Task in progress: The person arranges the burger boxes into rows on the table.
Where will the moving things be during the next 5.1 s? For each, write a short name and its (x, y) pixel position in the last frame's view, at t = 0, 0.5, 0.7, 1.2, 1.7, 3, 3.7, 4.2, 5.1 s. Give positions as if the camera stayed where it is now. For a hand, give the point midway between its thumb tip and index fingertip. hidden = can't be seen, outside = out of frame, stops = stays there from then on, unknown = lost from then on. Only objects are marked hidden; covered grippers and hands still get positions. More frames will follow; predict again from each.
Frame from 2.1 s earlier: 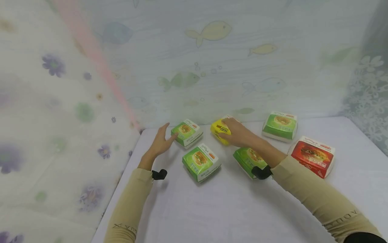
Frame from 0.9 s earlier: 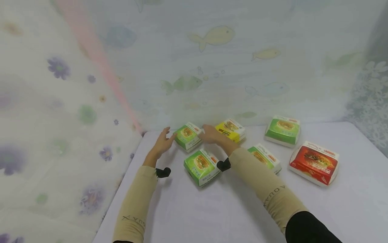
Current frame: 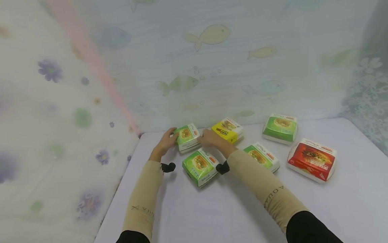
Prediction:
right hand: (199, 138) (199, 137) (198, 140) (199, 143) (197, 144) (200, 141) (198, 141) (199, 141) (207, 142)

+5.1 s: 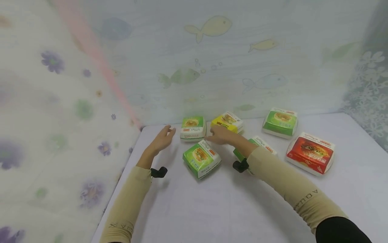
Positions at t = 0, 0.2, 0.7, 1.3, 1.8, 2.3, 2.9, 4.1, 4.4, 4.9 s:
left hand: (172, 128) (173, 132) (185, 151) (189, 148) (186, 149) (190, 145) (187, 155) (186, 148) (184, 153) (188, 152)
right hand: (207, 136) (208, 139) (211, 148) (213, 159) (207, 143) (210, 149) (209, 152) (211, 158) (210, 154) (211, 159)

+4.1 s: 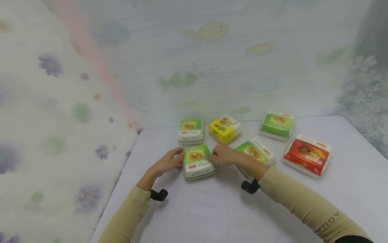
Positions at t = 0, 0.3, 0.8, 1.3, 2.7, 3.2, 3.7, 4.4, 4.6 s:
green and white burger box: (198, 161) (198, 161) (198, 161) (192, 162) (184, 162) stops
left hand: (184, 151) (182, 155) (186, 154) (180, 154) (169, 153) (170, 145) (181, 141) (196, 136) (198, 135)
right hand: (209, 160) (208, 156) (209, 161) (203, 162) (203, 160) (212, 158) (226, 152) (239, 146) (242, 144)

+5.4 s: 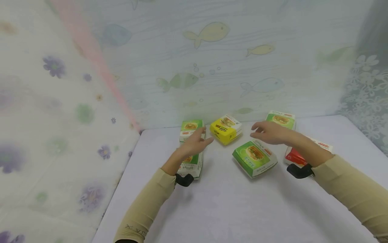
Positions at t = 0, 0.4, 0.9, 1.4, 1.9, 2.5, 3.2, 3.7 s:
left hand: (208, 132) (211, 130) stops
right hand: (249, 134) (248, 129) (245, 122) (241, 120) (237, 122) (238, 132) (236, 122) (240, 124)

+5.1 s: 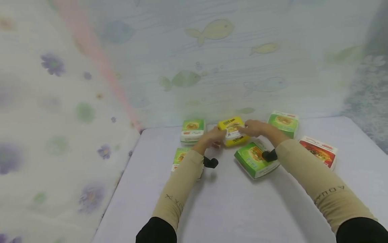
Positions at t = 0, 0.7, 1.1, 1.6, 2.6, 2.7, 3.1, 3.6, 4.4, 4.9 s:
left hand: (221, 131) (223, 132) (223, 128) (221, 128) (221, 130) (221, 131) (225, 137) (232, 150) (236, 150) (236, 152)
right hand: (241, 128) (241, 131) (242, 130) (241, 129) (251, 131) (252, 132) (255, 138) (258, 146) (261, 154) (258, 147)

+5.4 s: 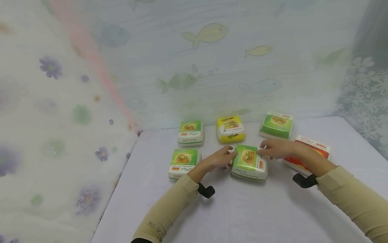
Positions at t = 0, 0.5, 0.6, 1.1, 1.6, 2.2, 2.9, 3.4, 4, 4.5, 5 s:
green and white burger box: (250, 163) (250, 162) (250, 163) (250, 162) (248, 161) (248, 161) (246, 161) (238, 161) (235, 162) stops
left hand: (233, 150) (234, 157) (233, 155) (233, 154) (232, 151) (232, 157) (230, 154) (224, 156) (222, 158) (222, 159) (220, 156)
right hand: (256, 152) (254, 151) (255, 153) (253, 151) (253, 154) (254, 156) (254, 160) (247, 159) stops

